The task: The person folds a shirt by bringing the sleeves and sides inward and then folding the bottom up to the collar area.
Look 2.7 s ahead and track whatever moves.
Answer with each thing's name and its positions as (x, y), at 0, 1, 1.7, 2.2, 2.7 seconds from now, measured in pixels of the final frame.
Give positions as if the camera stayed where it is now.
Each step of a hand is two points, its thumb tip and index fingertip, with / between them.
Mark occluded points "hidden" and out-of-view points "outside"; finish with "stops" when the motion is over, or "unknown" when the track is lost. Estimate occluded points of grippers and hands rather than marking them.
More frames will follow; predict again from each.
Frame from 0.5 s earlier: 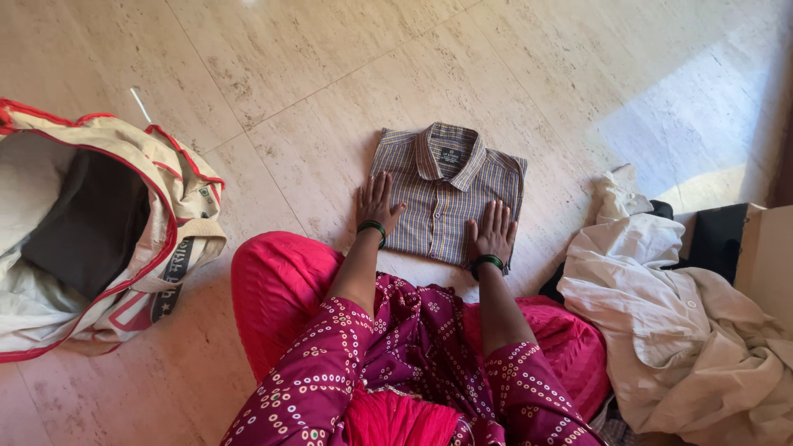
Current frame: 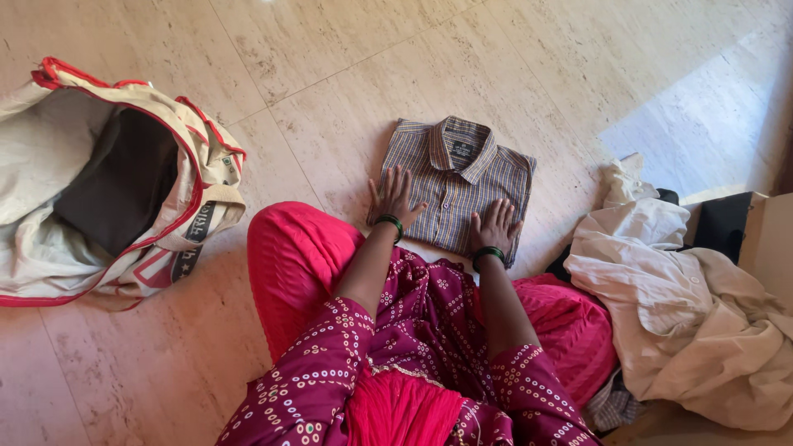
left hand: (425, 206)/(408, 171) (438, 238)/(431, 195) (443, 235)/(436, 190) (435, 207)/(430, 182) (424, 172)/(409, 136)
right hand: (473, 212)/(498, 195) (485, 169)/(497, 147) (484, 200)/(512, 191) (437, 210)/(453, 187) (425, 206)/(440, 185)

